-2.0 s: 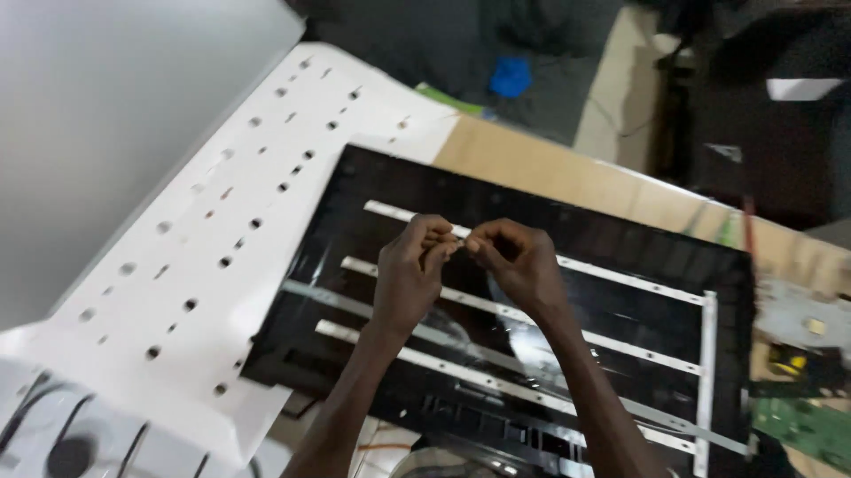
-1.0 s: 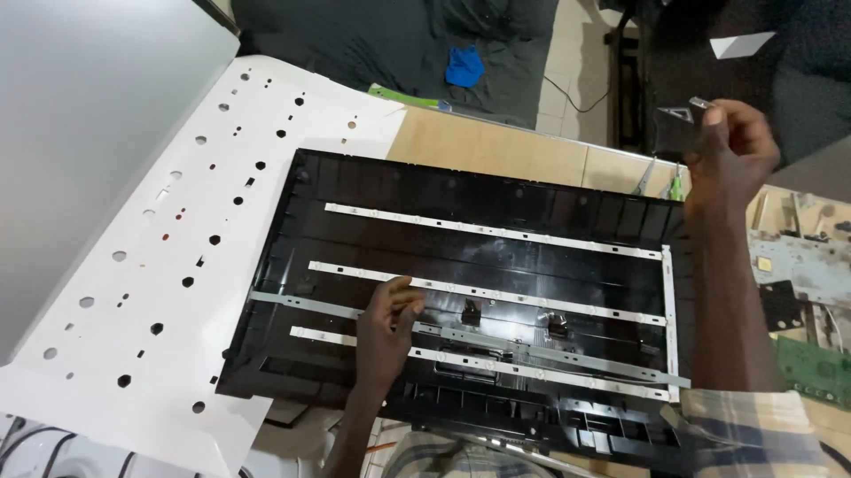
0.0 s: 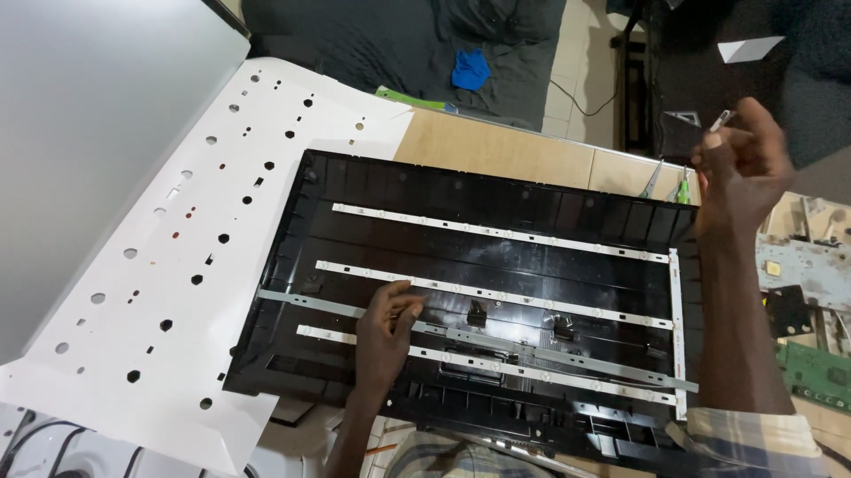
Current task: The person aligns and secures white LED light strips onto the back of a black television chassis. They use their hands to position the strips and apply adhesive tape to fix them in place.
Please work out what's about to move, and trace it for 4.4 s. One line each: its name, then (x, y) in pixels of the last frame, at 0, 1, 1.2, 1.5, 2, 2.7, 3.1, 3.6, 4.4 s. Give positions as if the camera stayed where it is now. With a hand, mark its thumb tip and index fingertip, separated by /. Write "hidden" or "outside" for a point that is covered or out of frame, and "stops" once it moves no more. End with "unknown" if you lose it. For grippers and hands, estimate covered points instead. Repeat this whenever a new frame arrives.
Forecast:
small metal clip: (721, 121) (717, 138) (719, 147) (717, 159) hidden hidden (648, 251) (640, 257) (591, 232)
left hand: (418, 305)/(411, 283) (413, 308)/(406, 286) (414, 309)/(406, 287) (414, 309)/(407, 288) (413, 309)/(405, 288) (397, 316)/(391, 293) (393, 317)/(386, 295) stops
right hand: (714, 134)/(744, 104) (709, 148)/(733, 131) (712, 156)/(735, 139) (713, 167)/(732, 149) (711, 177)/(714, 168) (655, 237)/(649, 241) (645, 251)/(648, 248) (641, 259)/(643, 249) (600, 228)/(636, 191)

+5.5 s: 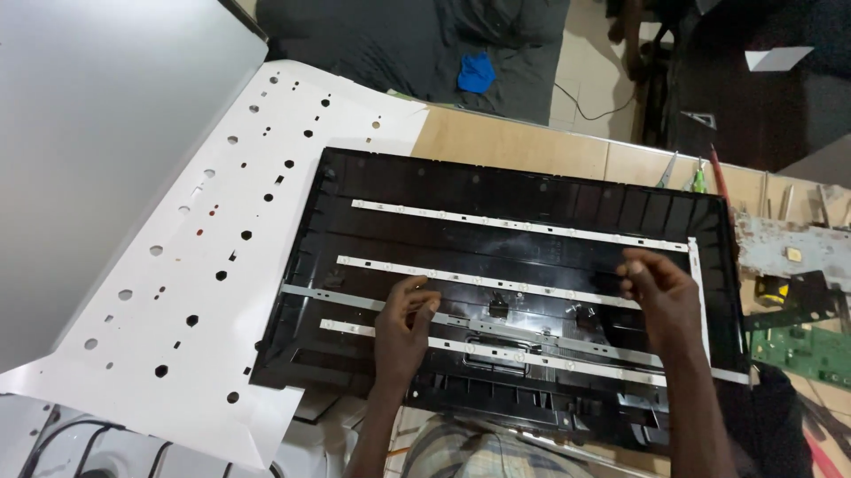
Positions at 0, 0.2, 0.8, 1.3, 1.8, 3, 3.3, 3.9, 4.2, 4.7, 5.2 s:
left hand: (434, 300)/(426, 279) (448, 307)/(443, 286) (455, 313)/(466, 307) (560, 248)/(573, 245) (579, 245)/(596, 240) (574, 237)/(594, 231) (573, 240)/(601, 233) (613, 322)/(641, 310) (629, 337)/(651, 324) (635, 328)/(662, 313) (653, 362)/(680, 350)
right hand: (628, 264)/(623, 253) (566, 306)/(563, 289) (535, 301)/(526, 290) (659, 256)/(639, 246) (687, 249)/(644, 239) (705, 249)/(651, 239) (713, 255)/(661, 237) (743, 359)/(702, 331) (741, 365)/(707, 340) (787, 360)/(749, 330) outside

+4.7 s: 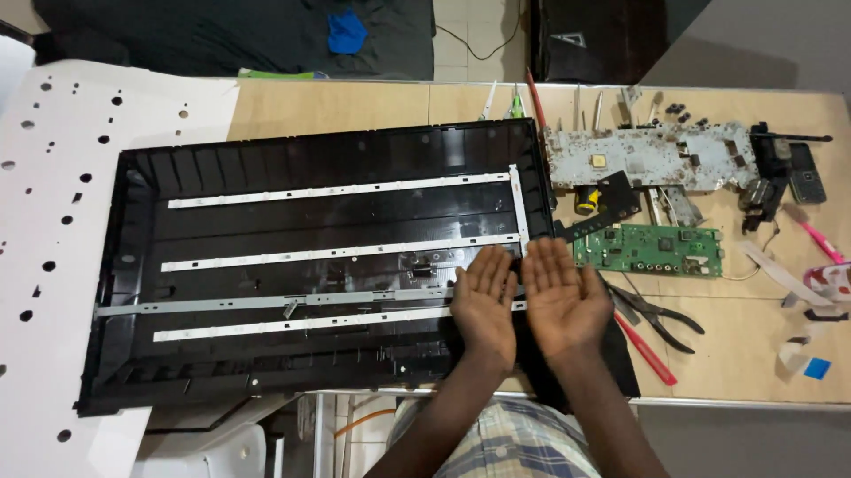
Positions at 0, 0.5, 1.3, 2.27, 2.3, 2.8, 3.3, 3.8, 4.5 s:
small metal clip: (290, 308) (290, 308) (290, 308) (290, 308) (290, 308) (290, 308) (290, 308) (290, 308) (215, 319)
black cloth: (613, 356) (613, 356) (600, 326) (612, 315) (612, 314) (603, 322) (560, 329) hidden hidden
left hand: (456, 267)/(487, 246) (437, 299)/(470, 280) (526, 401)/(537, 395) (540, 410)/(553, 410) (539, 410)/(552, 410) (524, 427)/(533, 436) (433, 439)/(462, 430) (249, 314)/(252, 311) (201, 320)/(224, 319)
right hand: (590, 264)/(561, 243) (610, 385)/(602, 396) (576, 386)/(582, 389) (568, 424)/(544, 410) (567, 421)/(543, 410) (545, 428)/(536, 424) (507, 437)/(502, 430) (465, 346)/(463, 338) (301, 297)/(296, 312)

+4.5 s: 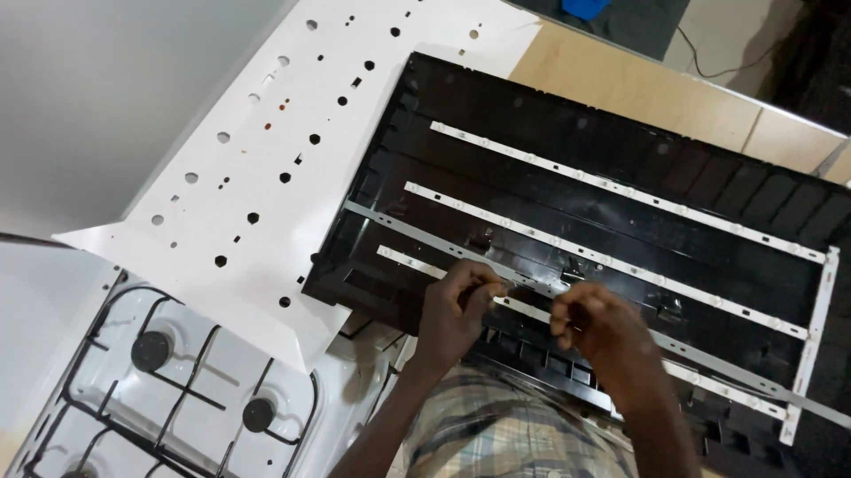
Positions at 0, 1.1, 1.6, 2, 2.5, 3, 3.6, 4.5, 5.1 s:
small metal clip: (507, 285) (494, 282) (415, 252) (329, 221) (321, 209) stops
left hand: (496, 282)/(501, 284) (488, 272)/(476, 272) (418, 253)/(421, 251) (326, 219)/(328, 208) (315, 207)/(314, 196) (327, 205)/(330, 195) (330, 212)/(332, 194) (326, 207)/(329, 190) (326, 209)/(325, 190)
right hand: (584, 300)/(562, 308) (504, 284)/(499, 284) (419, 247)/(423, 247) (367, 213)/(373, 201) (355, 210)/(361, 201) (345, 216)/(352, 203) (345, 221)/(352, 209) (342, 218)/(357, 209) (344, 218)/(360, 211)

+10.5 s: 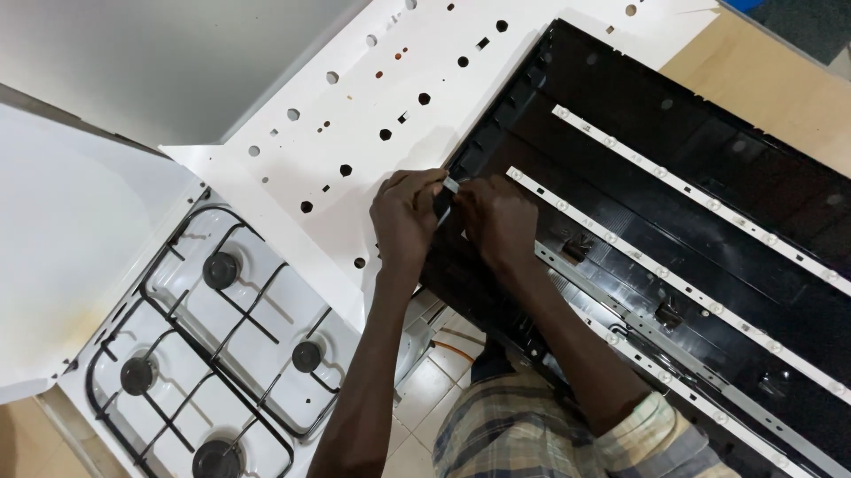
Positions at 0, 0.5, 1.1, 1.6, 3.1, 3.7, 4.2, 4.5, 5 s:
left hand: (434, 181)/(444, 171) (440, 180)/(445, 167) (444, 178)/(449, 165) (452, 181)/(451, 171) (448, 185)/(451, 176) (446, 189)/(454, 166) (435, 191)/(447, 164) (443, 182)/(448, 167) (447, 177)/(451, 168)
right hand: (455, 206)/(466, 193) (459, 204)/(469, 196) (460, 221)/(471, 198) (459, 211)/(472, 194) (479, 222)/(502, 223) (483, 225)/(503, 226) (484, 226)/(495, 222) (480, 225)/(498, 223) (479, 222)/(493, 211)

